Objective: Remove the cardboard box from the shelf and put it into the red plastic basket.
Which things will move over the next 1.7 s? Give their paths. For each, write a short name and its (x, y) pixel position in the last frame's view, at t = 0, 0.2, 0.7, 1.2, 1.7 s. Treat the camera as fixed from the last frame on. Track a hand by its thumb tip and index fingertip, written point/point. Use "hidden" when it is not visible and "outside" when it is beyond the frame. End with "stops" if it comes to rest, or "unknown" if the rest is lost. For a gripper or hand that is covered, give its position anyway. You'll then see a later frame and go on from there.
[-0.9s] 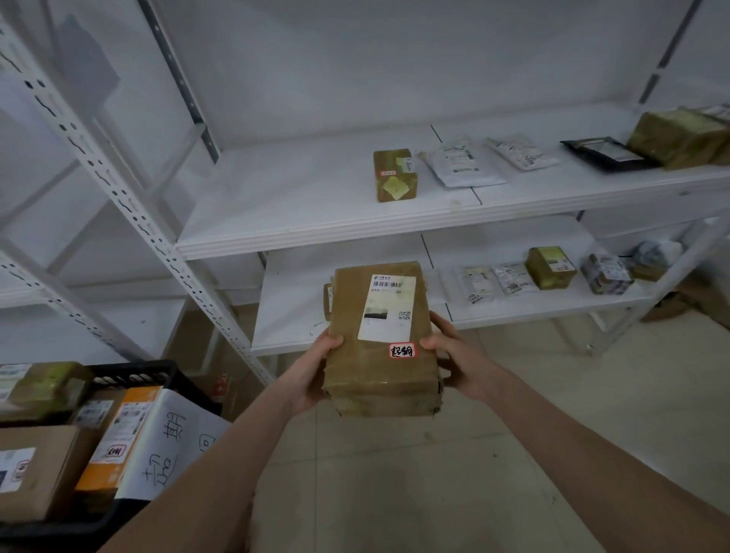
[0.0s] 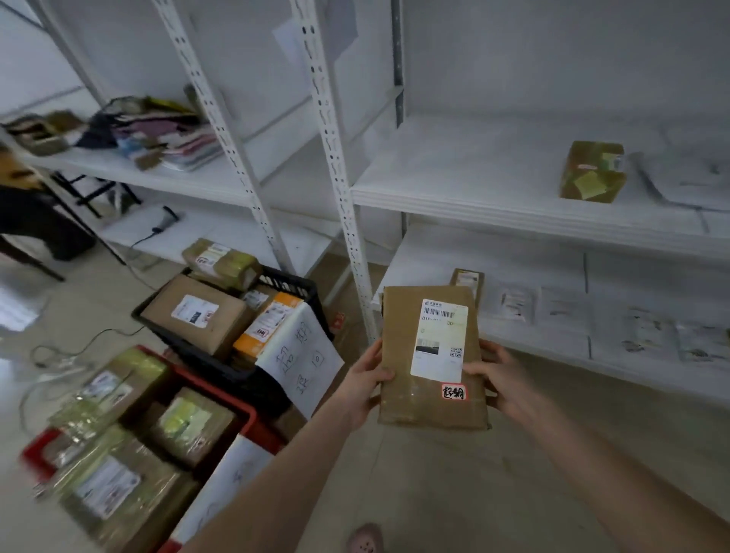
brown cardboard box with white label: (432, 357) (373, 365) (211, 380) (152, 399) (150, 406)
left hand: (396, 379)/(390, 340) (335, 397)/(332, 357) (177, 404)/(169, 396) (128, 436)/(125, 424) (141, 434)/(113, 432)
right hand: (458, 371)/(470, 341) (400, 375)/(410, 345) (235, 374)/(242, 347) (175, 387)/(175, 360) (170, 410)/(172, 375)

